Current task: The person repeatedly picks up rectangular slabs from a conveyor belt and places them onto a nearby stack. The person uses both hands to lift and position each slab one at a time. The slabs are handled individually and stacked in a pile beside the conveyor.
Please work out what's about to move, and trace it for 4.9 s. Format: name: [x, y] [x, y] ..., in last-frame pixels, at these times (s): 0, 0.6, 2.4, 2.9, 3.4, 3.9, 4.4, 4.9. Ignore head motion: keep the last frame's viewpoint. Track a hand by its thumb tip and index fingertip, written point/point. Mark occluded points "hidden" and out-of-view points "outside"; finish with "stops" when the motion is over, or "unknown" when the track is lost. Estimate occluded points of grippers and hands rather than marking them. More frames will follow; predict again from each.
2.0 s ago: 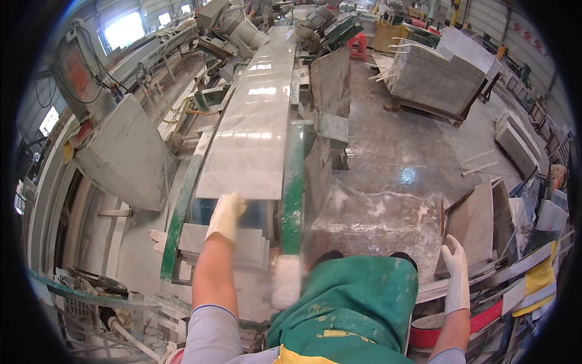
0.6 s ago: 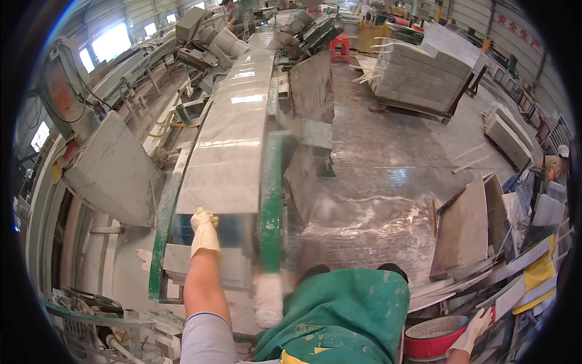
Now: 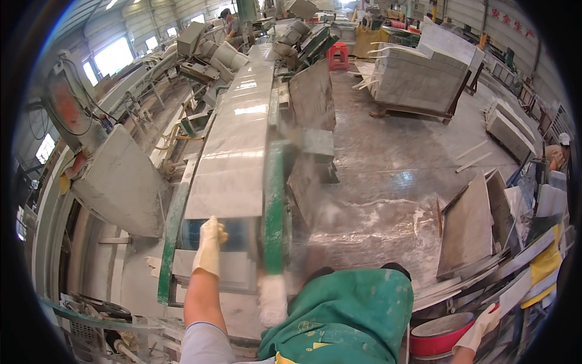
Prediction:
white marble slab: [224, 205] [222, 192] stops
left hand: [213, 215]/[221, 225] [283, 231]/[277, 213] unknown
right hand: [494, 305]/[501, 304] [500, 294]/[503, 298] [493, 300]/[500, 300] [490, 302]/[497, 302] [486, 304]/[496, 302] stops

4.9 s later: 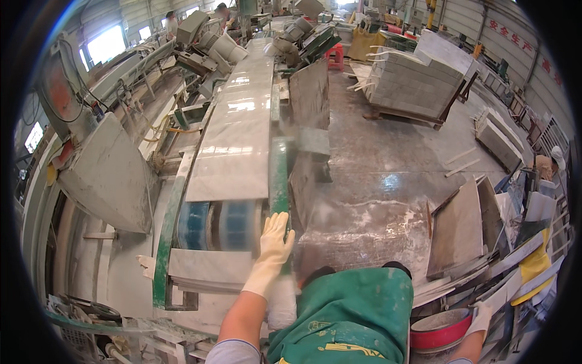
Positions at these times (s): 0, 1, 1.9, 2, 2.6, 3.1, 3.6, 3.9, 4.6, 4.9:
white marble slab: [502, 295] [265, 217] [225, 205] [226, 206] [225, 205] [224, 204] [224, 203] [223, 202] [228, 200] [231, 194]
left hand: [291, 232]/[285, 214] [266, 225]/[262, 217] [220, 210]/[219, 209] [220, 209]/[219, 209] [217, 209]/[222, 214] [206, 215]/[213, 224] [208, 211]/[215, 214] [204, 209]/[211, 214] [231, 213]/[234, 217] [289, 233]/[286, 217]
right hand: [476, 301]/[484, 300] [312, 247]/[288, 224] [462, 268]/[467, 260] [463, 270]/[468, 262] [453, 275]/[457, 265] [482, 284]/[489, 278] [479, 294]/[486, 291] [478, 296]/[485, 293] [486, 297]/[494, 298] [490, 292]/[495, 294]

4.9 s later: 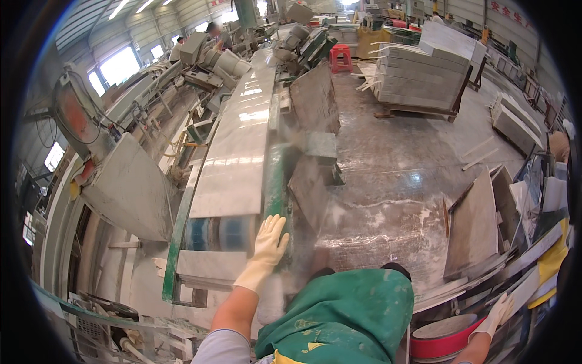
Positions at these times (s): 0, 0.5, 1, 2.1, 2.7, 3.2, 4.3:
right hand: [506, 294]/[512, 296] [506, 298]/[513, 300] [504, 299]/[512, 300] [499, 302]/[508, 303] [497, 304]/[506, 306] [494, 306]/[504, 307] [525, 270]/[517, 276]

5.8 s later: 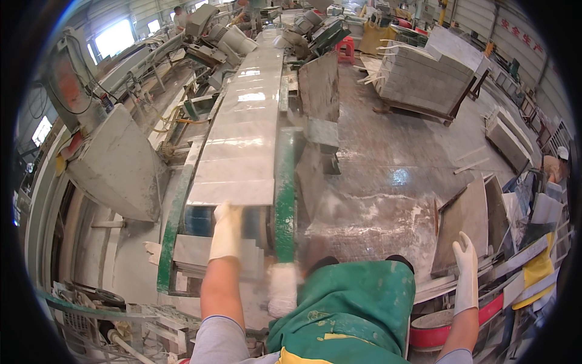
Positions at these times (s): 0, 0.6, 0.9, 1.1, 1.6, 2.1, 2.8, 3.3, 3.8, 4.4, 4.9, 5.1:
white marble slab: [231, 193] [229, 192] [228, 190] [227, 191] [229, 188] [230, 189] [236, 178] stops
left hand: [227, 201]/[230, 197] [224, 198]/[223, 195] [223, 197]/[223, 194] [222, 196]/[222, 193] [222, 196]/[225, 197] [220, 196]/[223, 198] [292, 217]/[290, 200] [288, 219]/[282, 199] stops
right hand: [455, 245]/[461, 233] [457, 264]/[463, 254] [456, 266]/[462, 256] [456, 273]/[462, 264] [454, 272]/[460, 263] [468, 277]/[474, 269] [496, 296]/[498, 298] [493, 299]/[499, 302] [491, 296]/[498, 301] [489, 298]/[495, 302] stops

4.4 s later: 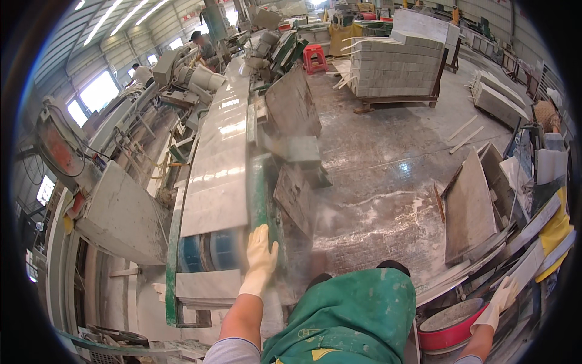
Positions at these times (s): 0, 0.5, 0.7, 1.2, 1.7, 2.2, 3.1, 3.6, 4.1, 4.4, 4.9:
white marble slab: [526, 268] [526, 268] [526, 268] [526, 268] [526, 268] [511, 288] [481, 204] [228, 229] [217, 232] stops
right hand: [508, 278]/[516, 280] [506, 280]/[514, 281] [505, 281]/[513, 281] [503, 282]/[512, 283] [499, 285]/[509, 285] [493, 292]/[507, 287] [481, 226]/[489, 208] [278, 247]/[256, 227] [403, 206]/[406, 186] [470, 232]/[476, 221] [468, 253]/[474, 242]

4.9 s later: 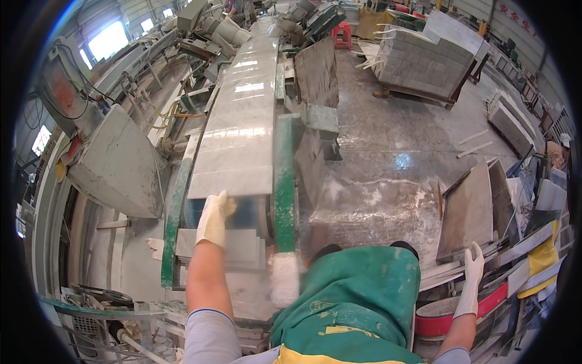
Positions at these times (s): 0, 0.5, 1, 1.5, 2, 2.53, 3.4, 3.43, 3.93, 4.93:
left hand: [225, 190]/[227, 196] [222, 190]/[233, 200] [221, 190]/[229, 195] [223, 189]/[231, 193] [223, 184]/[236, 187] [303, 204]/[303, 189] [300, 205]/[300, 193] [300, 205]/[300, 193] [301, 205]/[301, 194] [303, 205]/[304, 196]
right hand: [468, 251]/[474, 243] [486, 264]/[494, 256] [488, 286]/[496, 281] [485, 288]/[495, 283] [485, 285]/[496, 281] [498, 276]/[504, 278] [490, 284]/[497, 282] [490, 284]/[497, 282] [486, 286]/[495, 282] [481, 288]/[491, 283]

